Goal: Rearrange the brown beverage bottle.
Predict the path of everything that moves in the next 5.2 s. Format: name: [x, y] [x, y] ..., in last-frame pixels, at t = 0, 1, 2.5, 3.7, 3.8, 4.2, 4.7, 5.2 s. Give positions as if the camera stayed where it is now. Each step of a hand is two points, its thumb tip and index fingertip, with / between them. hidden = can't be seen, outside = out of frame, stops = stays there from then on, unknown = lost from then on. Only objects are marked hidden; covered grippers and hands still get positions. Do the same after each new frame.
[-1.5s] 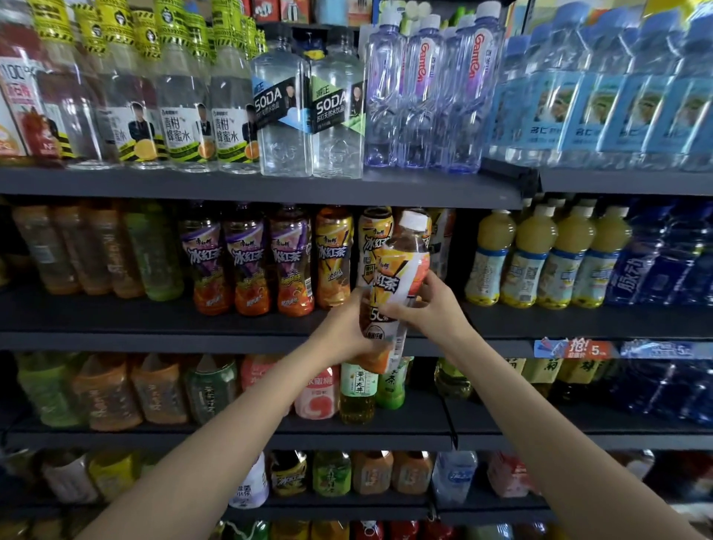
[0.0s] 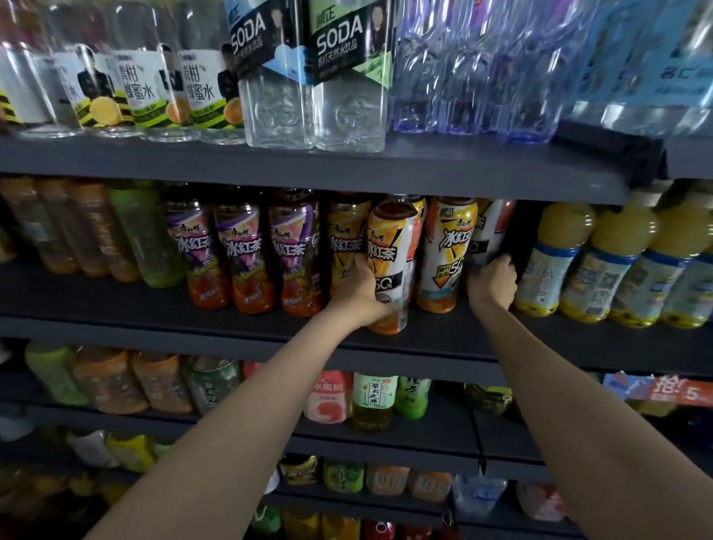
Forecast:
white-capped iced tea bottle: [488, 236] [491, 294] [468, 314] [456, 286] [443, 282] [501, 271] [486, 239] [487, 238]
left hand: [405, 305]/[370, 255] [425, 336]/[403, 292] [397, 349]/[398, 332] [401, 278]/[362, 244] [407, 273]/[367, 245] [407, 291]/[374, 268] [406, 290]/[373, 267] [403, 297]/[374, 271]
right hand: [480, 271]/[499, 263] [459, 311]/[492, 312] [465, 298]/[458, 286] [433, 301]/[459, 278] [422, 294]/[451, 279] [482, 286]/[509, 277] [476, 263]/[501, 254] [475, 271]/[506, 256]

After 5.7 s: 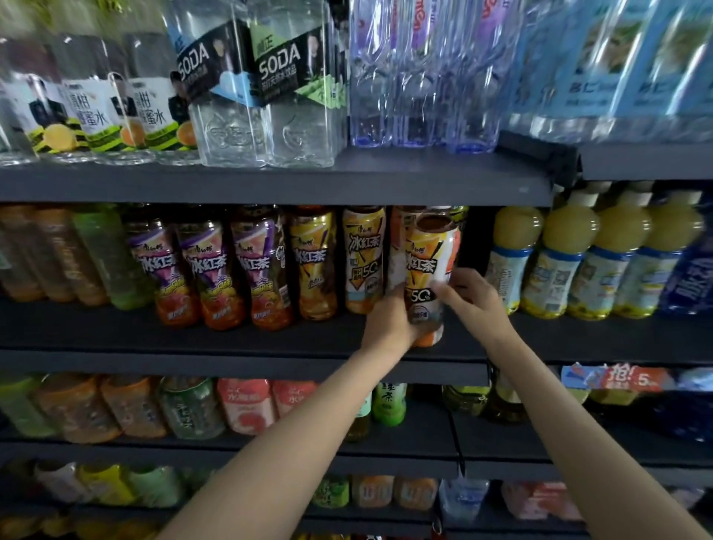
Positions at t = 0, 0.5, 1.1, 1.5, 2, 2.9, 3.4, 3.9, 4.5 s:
white-capped iced tea bottle: [429, 276] [458, 264] [460, 260] [441, 251] stops
white-capped iced tea bottle: [401, 245] [412, 252] [426, 250] [418, 280] [296, 349] [170, 418] [206, 439] [279, 337] [322, 275]
left hand: [441, 319]/[412, 285] [415, 275]/[385, 242] [429, 279]/[395, 266] [423, 312]/[392, 279] [334, 351]/[330, 324] [339, 393]/[334, 326] [353, 388]/[360, 339] [360, 343]/[352, 287] [356, 300]/[326, 281]
right hand: [430, 283]/[440, 276] [442, 281]/[470, 271] [443, 277]/[470, 270] [459, 256]/[469, 255] [372, 270]/[379, 279] [305, 340]/[354, 293] [315, 303]/[379, 249] [332, 307]/[373, 227] [399, 292]/[418, 275]

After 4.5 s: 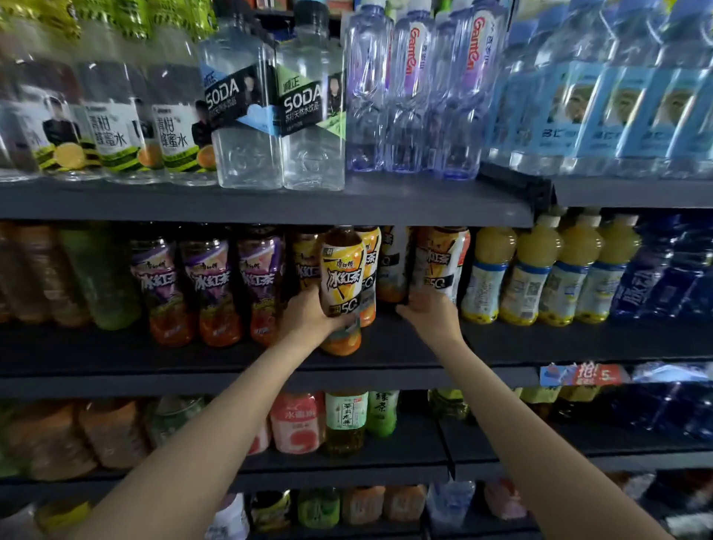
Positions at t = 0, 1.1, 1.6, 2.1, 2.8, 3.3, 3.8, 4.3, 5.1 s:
white-capped iced tea bottle: [341, 289] [342, 286] [341, 288] [316, 294] [316, 294] [316, 294] [316, 294] [316, 294] [346, 289]
white-capped iced tea bottle: [392, 265] [381, 264] [377, 292] [336, 381] outside hidden hidden [320, 456] [407, 292]
left hand: [358, 313]/[327, 296] [360, 314]/[330, 290] [355, 312]/[324, 289] [368, 364]/[375, 361] [319, 358]/[302, 313] [348, 415]/[350, 363] [371, 414]/[372, 386] [382, 372]/[374, 308] [361, 310]/[333, 289]
right hand: [396, 305]/[411, 289] [384, 280]/[408, 279] [372, 296]/[410, 286] [393, 306]/[400, 309] [373, 302]/[370, 312] [333, 308]/[364, 296] [346, 303]/[398, 288] [352, 334]/[382, 304] [396, 285]/[427, 276]

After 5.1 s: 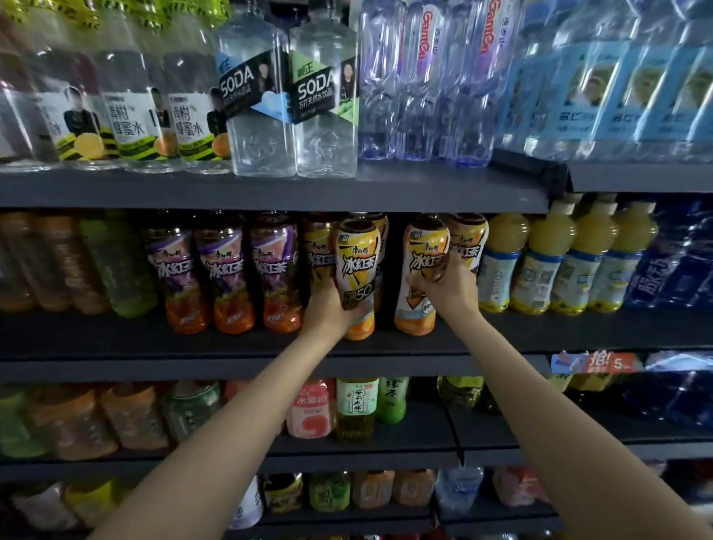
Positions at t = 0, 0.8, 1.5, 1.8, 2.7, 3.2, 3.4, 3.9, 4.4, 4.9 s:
white-capped iced tea bottle: [467, 247] [467, 247] [458, 260] [460, 258] [440, 259] stops
white-capped iced tea bottle: [358, 276] [357, 276] [406, 272] [418, 261] [407, 245] stops
white-capped iced tea bottle: [421, 275] [408, 253] hidden hidden hidden hidden hidden hidden hidden hidden
white-capped iced tea bottle: [380, 239] [380, 239] [380, 239] [380, 239] [384, 254] [366, 284] [331, 308] [208, 396] [230, 360] [292, 336]
left hand: [372, 298]/[344, 277] [370, 309]/[340, 288] [416, 305]/[387, 291] [422, 289]/[396, 277] [340, 315]/[331, 285] [363, 341]/[350, 311] [356, 351]/[336, 320] [281, 379]/[281, 334] [290, 366]/[276, 295] [310, 359]/[288, 293]
right hand: [407, 273]/[438, 265] [411, 290]/[416, 284] [442, 294]/[473, 281] [442, 295]/[470, 277] [360, 269]/[391, 239] [352, 292]/[384, 269] [357, 292]/[362, 292] [325, 317]/[330, 315] [314, 303]/[328, 302] [336, 311]/[347, 299]

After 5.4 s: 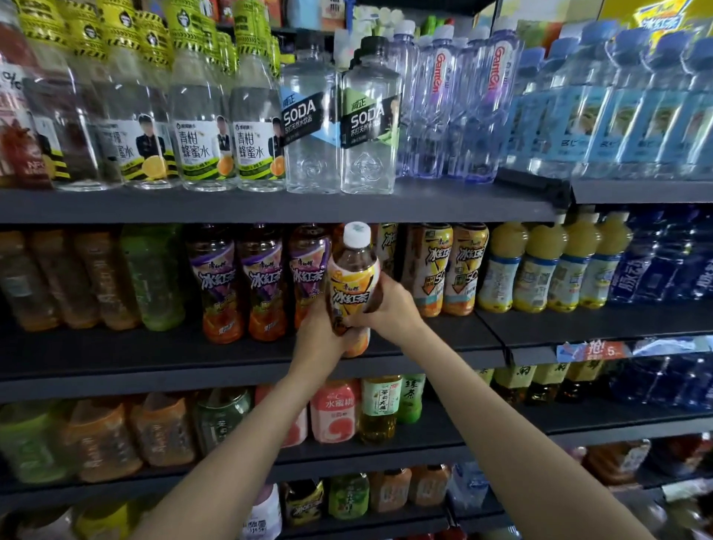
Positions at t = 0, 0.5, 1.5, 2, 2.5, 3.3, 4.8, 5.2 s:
white-capped iced tea bottle: [385, 247] [385, 257] [401, 281] [425, 304] [412, 322] [422, 301] [391, 270] [389, 260]
left hand: [363, 324]/[343, 291] [369, 301]/[332, 290] [363, 308]/[330, 290] [425, 363]/[390, 336] [386, 348]/[364, 300] [423, 366]/[404, 316] [361, 317]/[337, 299] [363, 315]/[336, 302]
right hand: [345, 318]/[362, 282] [379, 291]/[388, 279] [382, 288]/[413, 268] [409, 278]/[424, 297] [421, 299]/[412, 313] [394, 280]/[439, 260] [385, 302]/[401, 289] [398, 294]/[402, 283]

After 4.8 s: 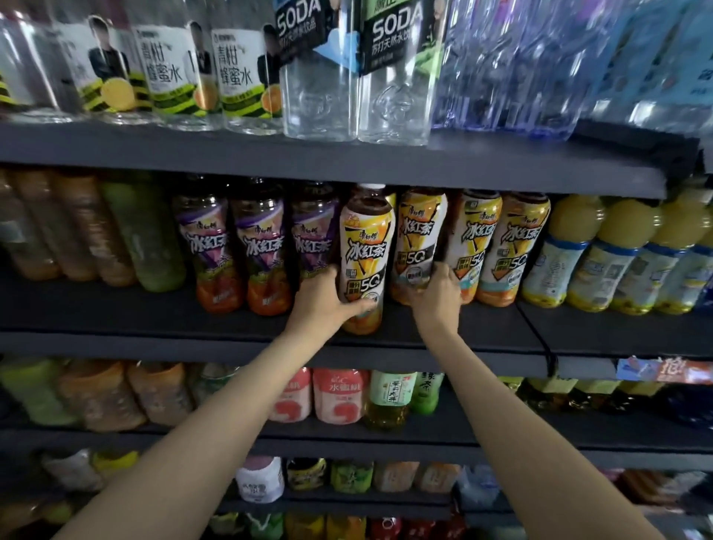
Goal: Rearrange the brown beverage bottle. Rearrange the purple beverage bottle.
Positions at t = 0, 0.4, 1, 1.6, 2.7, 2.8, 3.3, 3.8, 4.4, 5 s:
white-capped iced tea bottle: [513, 249] [513, 249] [526, 240] [530, 240] [507, 254] stops
white-capped iced tea bottle: [365, 258] [368, 259] [423, 256] [425, 243] [421, 222] [421, 222] [421, 222] [421, 222] hidden hidden
yellow-capped brown iced tea bottle: hidden hidden [376, 239] [376, 239] [393, 276] [391, 283] [303, 293] [326, 293] [357, 279] [345, 277]
left hand: [374, 299]/[348, 275] [376, 297]/[347, 278] [430, 287]/[399, 274] [426, 268]/[403, 254] [380, 347]/[366, 307] [384, 350]/[374, 321] [274, 357]/[263, 304] [247, 341]/[253, 306] [286, 367]/[280, 293] [321, 352]/[300, 281]
right hand: [406, 282]/[428, 268] [423, 274]/[429, 260] [475, 275]/[518, 262] [471, 276]/[518, 257] [369, 309]/[415, 258] [366, 309]/[418, 259] [297, 282]/[319, 279] [324, 277]/[339, 271] [325, 297]/[340, 268] [310, 324]/[342, 276]

